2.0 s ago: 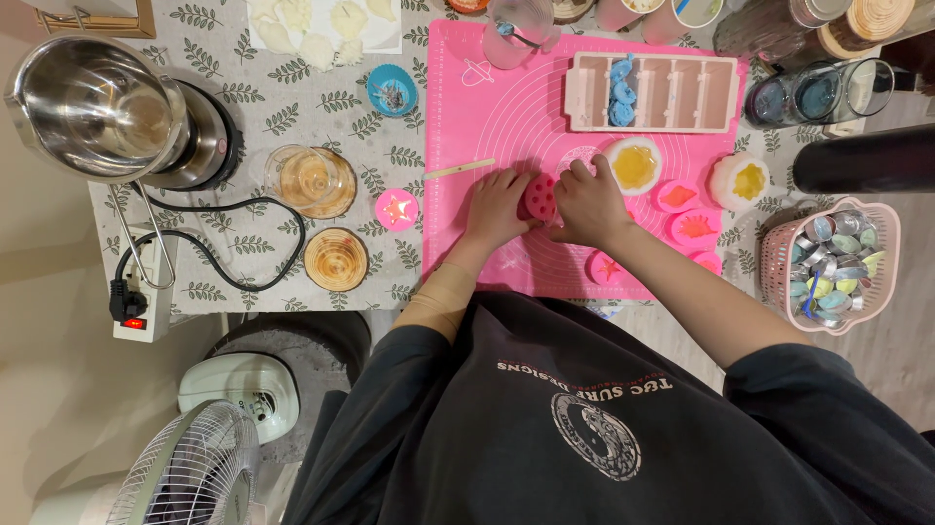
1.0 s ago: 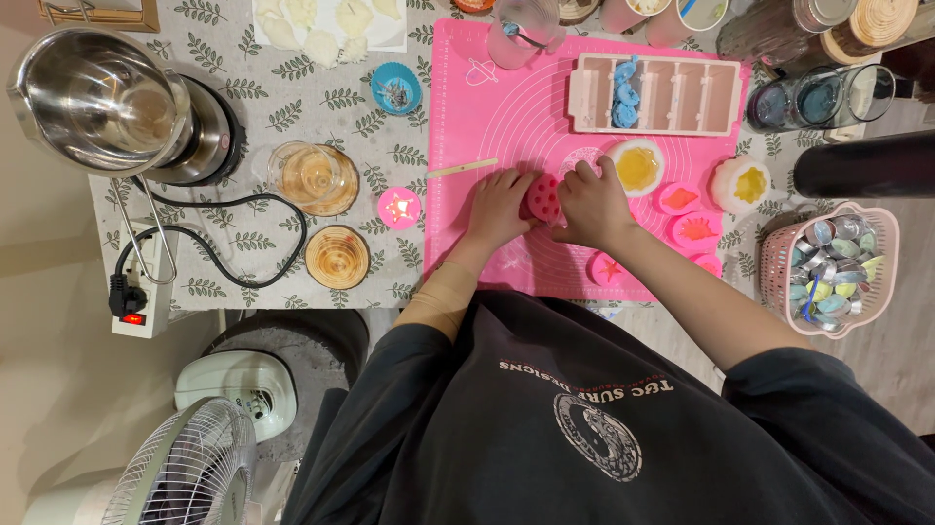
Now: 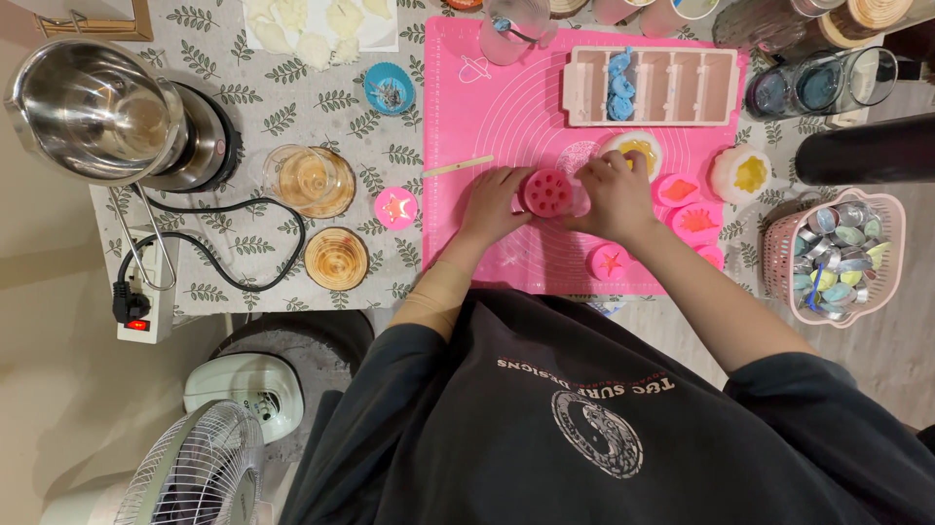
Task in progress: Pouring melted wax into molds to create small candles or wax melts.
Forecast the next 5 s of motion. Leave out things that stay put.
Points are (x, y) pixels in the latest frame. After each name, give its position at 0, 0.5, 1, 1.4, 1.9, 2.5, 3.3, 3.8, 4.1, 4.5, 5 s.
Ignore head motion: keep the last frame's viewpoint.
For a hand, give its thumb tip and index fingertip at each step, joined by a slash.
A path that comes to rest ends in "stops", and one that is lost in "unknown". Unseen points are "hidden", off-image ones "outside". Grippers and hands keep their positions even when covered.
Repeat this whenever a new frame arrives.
small glass beaker: (580, 190) (590, 173) (574, 192) (567, 194) (559, 194) (556, 192) (558, 192) (564, 191) (554, 191) (541, 188) (526, 190)
left hand: (530, 218)/(530, 169) (528, 213)/(528, 173) (530, 214)/(527, 171) (527, 214)/(526, 173) (528, 214)/(524, 174) (528, 213)/(525, 173) (527, 212)/(526, 173) (526, 210)/(524, 172) (523, 211)/(524, 171) (512, 204)/(520, 167) (509, 194)/(506, 176)
right hand: (567, 224)/(580, 179) (581, 200)/(595, 154) (566, 228)/(572, 185) (561, 223)/(573, 192) (558, 224)/(569, 190) (557, 226)/(566, 188) (558, 223)/(569, 189) (562, 220)/(575, 185) (555, 218)/(563, 179) (548, 212)/(554, 171) (546, 208)/(553, 175)

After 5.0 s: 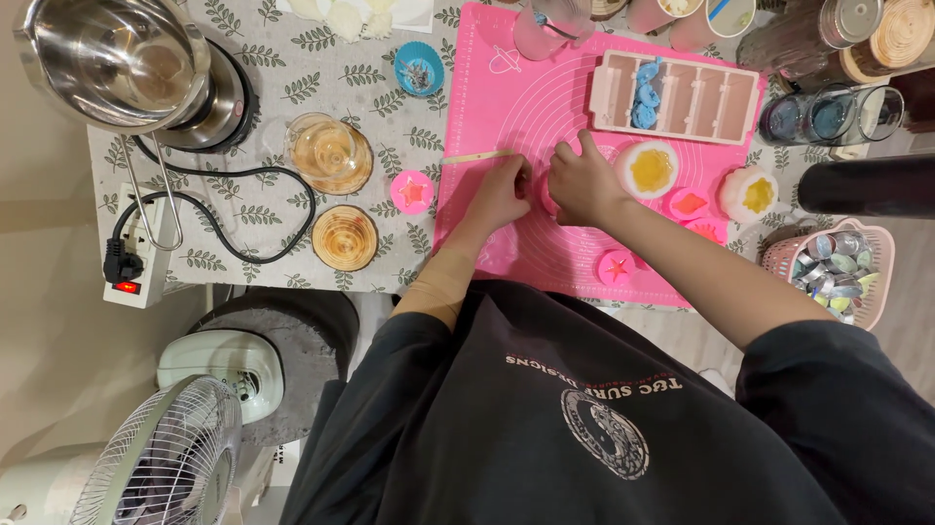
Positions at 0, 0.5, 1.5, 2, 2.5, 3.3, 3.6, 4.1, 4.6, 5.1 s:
small glass beaker: (554, 190) (550, 189) (626, 237) (473, 290) (402, 260) stops
flat wooden stick: (478, 156) (478, 156) (478, 156) (478, 156) (478, 156) (501, 156) (507, 156) (591, 167) (819, 345) (837, 324)
left hand: (527, 196)/(526, 178) (527, 188)/(519, 173) (452, 195)/(440, 182) (330, 248)/(295, 226) (275, 273)/(240, 251) (290, 262)/(252, 231) (287, 268)/(247, 236) (366, 224)/(342, 187) (581, 224)/(585, 193) (626, 224)/(633, 197)
right hand: (564, 212)/(573, 180) (560, 205)/(568, 182) (594, 239)/(621, 196) (461, 287)/(467, 238) (409, 262)/(412, 221) (480, 180)/(493, 148) (518, 150)/(521, 137) (570, 178)/(574, 169) (768, 313)/(763, 331) (766, 317)/(797, 320)

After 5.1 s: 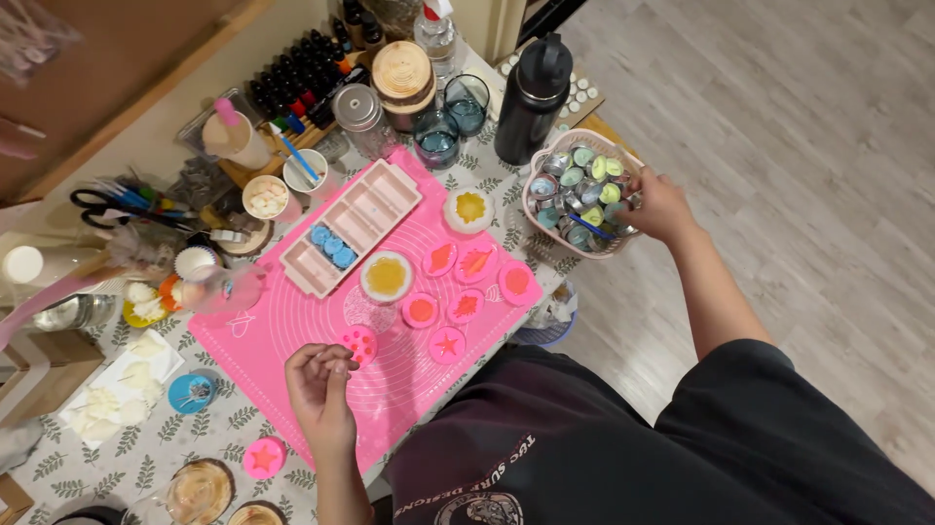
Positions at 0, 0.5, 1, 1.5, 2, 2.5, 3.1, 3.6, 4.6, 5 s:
flat wooden stick: (631, 184) (613, 194) (652, 178) (468, 288) (365, 192) (355, 157) (313, 172) (347, 353) (345, 392) (281, 383)
turquoise tealight candle: hidden (608, 223) (622, 212) (462, 301) (350, 347) (287, 424) (252, 442) (203, 483) (298, 430) (278, 382)
pale pink divided tray: (352, 229) (352, 229) (352, 229) (352, 229) (352, 229) (341, 225) (302, 245) (359, 396) (371, 405) (321, 356)
left hand: (341, 362)/(322, 346) (355, 354)/(335, 341) (361, 345)/(342, 329) (447, 309)/(467, 303) (331, 362)/(356, 346) (267, 447)/(290, 418) (233, 466)/(259, 438) (179, 509)/(213, 481) (280, 440)/(293, 415) (265, 389)/(262, 366)
right hand: (619, 211)/(639, 188) (607, 238)/(612, 196) (611, 226)/(638, 193) (460, 320)/(491, 277) (401, 225)/(410, 194) (396, 183)/(395, 162) (365, 197)/(368, 173) (410, 342)/(415, 323) (411, 369)/(417, 342) (340, 349)/(345, 335)

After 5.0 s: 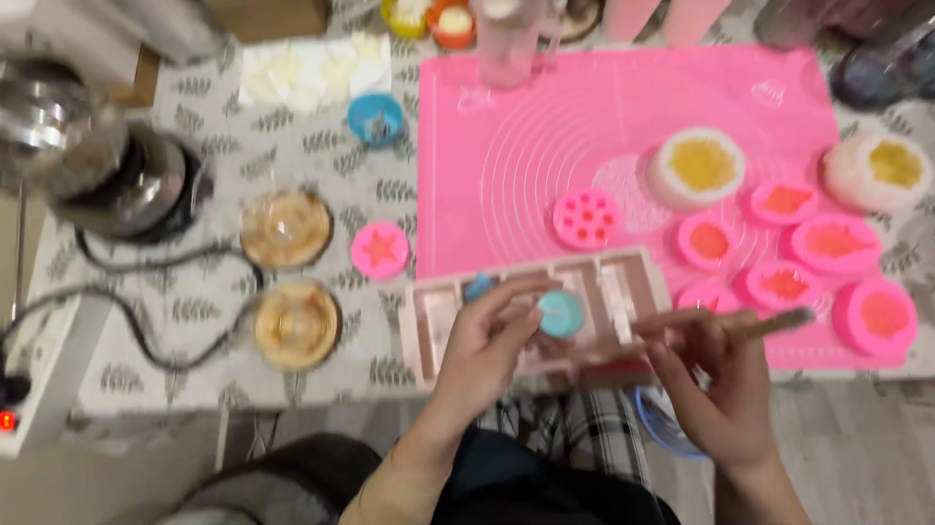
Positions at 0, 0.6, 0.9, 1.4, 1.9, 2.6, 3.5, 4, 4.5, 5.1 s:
flat wooden stick: (752, 330) (680, 289) (621, 353) (611, 394) (629, 389) (619, 394) (623, 386) (632, 378) (645, 417) (606, 405)
turquoise tealight candle: (558, 312) (565, 355) (549, 376) (553, 368) (558, 376) (562, 377) (559, 374) (564, 390) (577, 460) (573, 396)
pale pink divided tray: (533, 316) (533, 316) (533, 316) (533, 316) (533, 316) (533, 316) (533, 316) (533, 316) (553, 358) (557, 334)
left hand: (540, 306)/(556, 277) (587, 386)/(571, 327) (572, 403)/(553, 348) (573, 392)/(556, 340) (581, 406)/(567, 351) (576, 400)/(567, 350) (576, 398)/(563, 349) (576, 414)/(568, 362) (599, 471)/(576, 438) (596, 426)/(572, 378)
right hand: (661, 343)/(699, 335) (618, 337)/(635, 326) (660, 365)/(659, 362) (632, 408)/(617, 387) (629, 381)/(611, 377) (612, 385)/(600, 385) (601, 381)/(586, 383) (619, 375)/(585, 337) (649, 407)/(670, 410) (654, 399)/(669, 383)

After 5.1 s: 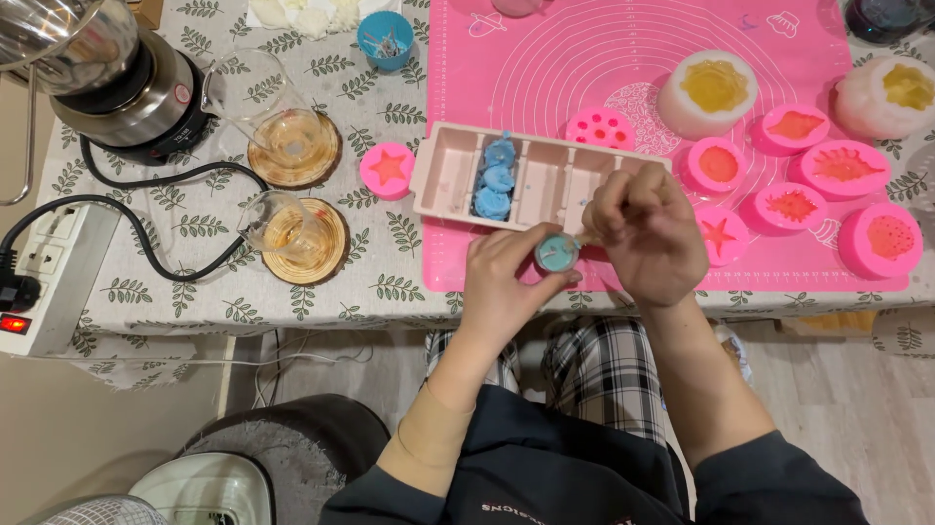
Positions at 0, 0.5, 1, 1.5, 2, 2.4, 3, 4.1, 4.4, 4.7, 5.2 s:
flat wooden stick: (587, 238) (568, 251) (548, 264) (547, 262) (550, 262) (553, 263) (557, 263) (556, 263) (567, 267) (559, 262) hidden
turquoise tealight candle: (555, 252) (535, 274) (533, 274) (539, 276) (533, 280) (538, 281) (540, 278) (541, 276) (540, 275) (540, 273) (549, 275)
left hand: (578, 281)/(555, 233) (555, 297)/(527, 248) (547, 297)/(528, 252) (550, 297)/(533, 258) (541, 300)/(536, 258) (547, 301)/(530, 265) (551, 304)/(539, 264) (553, 299)/(531, 265) (555, 299)/(533, 259) (556, 297)/(529, 262) (557, 295)/(535, 248)
right hand: (634, 217)/(650, 211) (663, 197)/(643, 243) (608, 218)/(603, 258) (590, 192)/(589, 235) (574, 276)/(579, 306) (560, 234)/(563, 277) (607, 192)/(597, 238) (599, 201)/(596, 248) (630, 208)/(625, 249) (628, 214)/(609, 259) (568, 209)/(572, 256)

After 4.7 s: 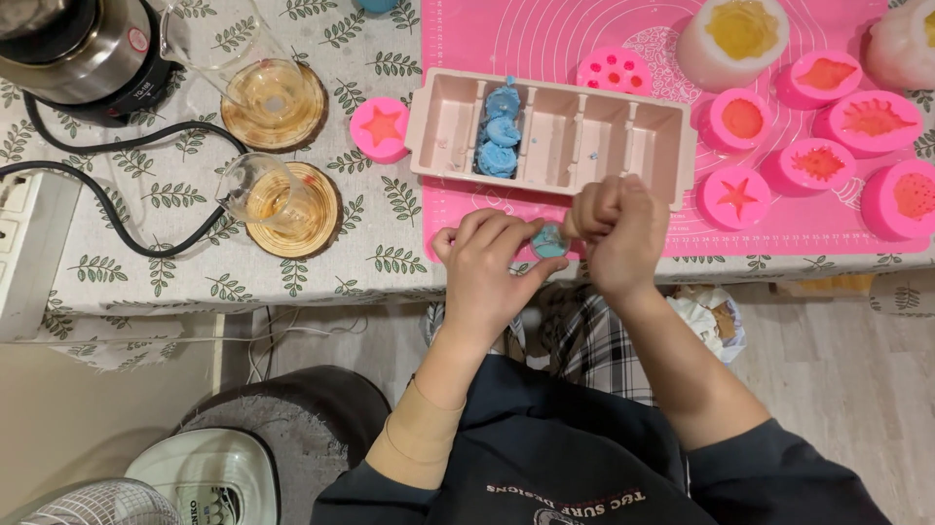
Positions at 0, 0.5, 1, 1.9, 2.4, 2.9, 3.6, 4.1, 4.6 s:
flat wooden stick: (571, 229) hidden hidden (579, 253) stops
left hand: (566, 266)/(538, 229) (567, 264)/(545, 214) (546, 267)/(545, 228) (552, 272)/(556, 231) (554, 274)/(550, 228) stops
right hand: (649, 176)/(625, 225) (583, 170)/(585, 223) (575, 179)/(582, 227) (666, 197)/(646, 241) (671, 203)/(641, 246) (672, 212)/(644, 256) (673, 217)/(636, 258) (679, 217)/(651, 256) (685, 222)/(650, 259)

